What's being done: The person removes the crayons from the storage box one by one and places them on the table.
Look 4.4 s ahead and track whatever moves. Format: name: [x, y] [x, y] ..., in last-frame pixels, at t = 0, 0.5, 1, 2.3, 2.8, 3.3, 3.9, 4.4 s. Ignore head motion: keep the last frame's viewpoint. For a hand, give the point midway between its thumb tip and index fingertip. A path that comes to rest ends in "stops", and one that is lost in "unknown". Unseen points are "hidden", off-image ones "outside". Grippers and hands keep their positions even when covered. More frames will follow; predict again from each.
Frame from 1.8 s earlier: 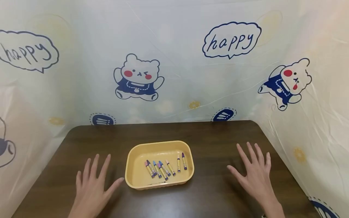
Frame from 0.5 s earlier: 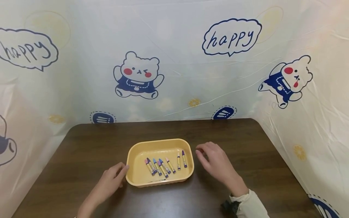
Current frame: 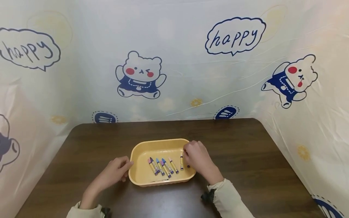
white crayon: [182, 161] hidden hidden [192, 149] [215, 152] [225, 157] [226, 160] [227, 161]
right hand: [180, 154] [178, 159] [172, 164] [187, 149] [210, 151] [220, 156] [222, 161] [223, 161]

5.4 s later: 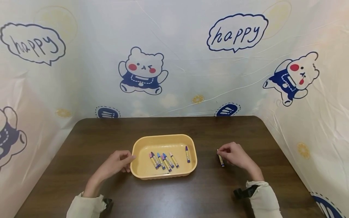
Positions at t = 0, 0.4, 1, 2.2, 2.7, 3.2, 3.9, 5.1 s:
purple crayon: [188, 154] [188, 154] [188, 154] [182, 154] [181, 150] [193, 142] [226, 148] [225, 157]
left hand: [128, 161] [128, 161] [128, 161] [128, 161] [128, 161] [128, 161] [128, 161] [135, 163]
right hand: [213, 154] [209, 154] [185, 146] [182, 159] [180, 155] [190, 147] [222, 151] [221, 160]

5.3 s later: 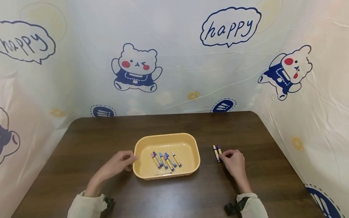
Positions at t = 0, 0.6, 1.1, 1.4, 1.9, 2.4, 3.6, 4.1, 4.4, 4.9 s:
pale peach crayon: [177, 160] [177, 160] [177, 160] [177, 160] [177, 160] [177, 160] [172, 158] [171, 156] [171, 153] [176, 146]
right hand: [217, 156] [216, 156] [217, 155] [217, 154] [211, 149] [183, 149] [171, 162] [171, 158] [170, 156] [174, 150]

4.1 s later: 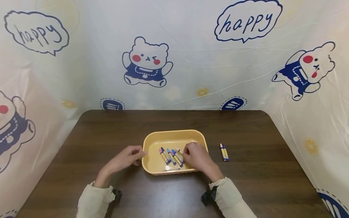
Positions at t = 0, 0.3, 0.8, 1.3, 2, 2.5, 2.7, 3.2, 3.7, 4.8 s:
pale peach crayon: [181, 154] [181, 150] [185, 143] [200, 142] [233, 148] [230, 152] stops
right hand: [179, 155] [178, 153] [182, 147] [197, 144] [230, 149] [227, 154] [226, 154] [225, 153] [225, 152] [226, 142]

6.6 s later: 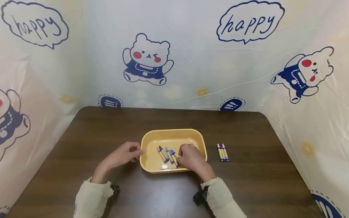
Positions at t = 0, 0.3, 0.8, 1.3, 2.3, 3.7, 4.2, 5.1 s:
blue crayon: [174, 155] [175, 154] [176, 153] [176, 151] [206, 138] [229, 151] [229, 152] [230, 154]
right hand: [174, 158] [175, 159] [176, 158] [176, 156] [203, 144] [226, 153] [225, 153] [218, 146]

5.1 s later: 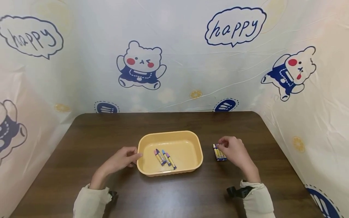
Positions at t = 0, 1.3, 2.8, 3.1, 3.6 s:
pinkish violet crayon: [171, 161] [170, 161] [170, 160] [170, 160] [172, 151]
right hand: [213, 146] [168, 157] [170, 165] [170, 164] [173, 156]

